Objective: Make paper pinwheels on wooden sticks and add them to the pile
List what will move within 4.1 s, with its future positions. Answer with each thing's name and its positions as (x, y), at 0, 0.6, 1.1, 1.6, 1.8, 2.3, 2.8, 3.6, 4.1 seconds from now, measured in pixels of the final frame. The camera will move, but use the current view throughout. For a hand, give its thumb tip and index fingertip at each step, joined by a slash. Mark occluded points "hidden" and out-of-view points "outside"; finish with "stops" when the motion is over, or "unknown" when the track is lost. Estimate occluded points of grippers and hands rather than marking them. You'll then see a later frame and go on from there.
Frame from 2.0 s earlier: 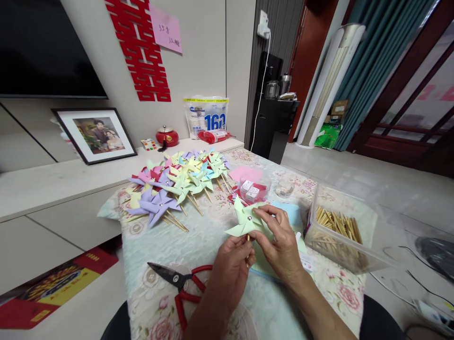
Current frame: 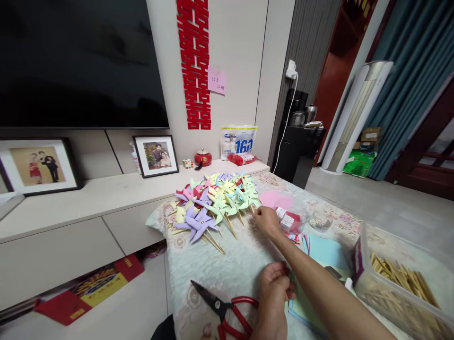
left hand: (292, 279)/(290, 265) (293, 284)/(293, 267) (291, 280)/(291, 266) (295, 276)/(290, 268) (296, 278)/(292, 270) (296, 278)/(293, 271) stops

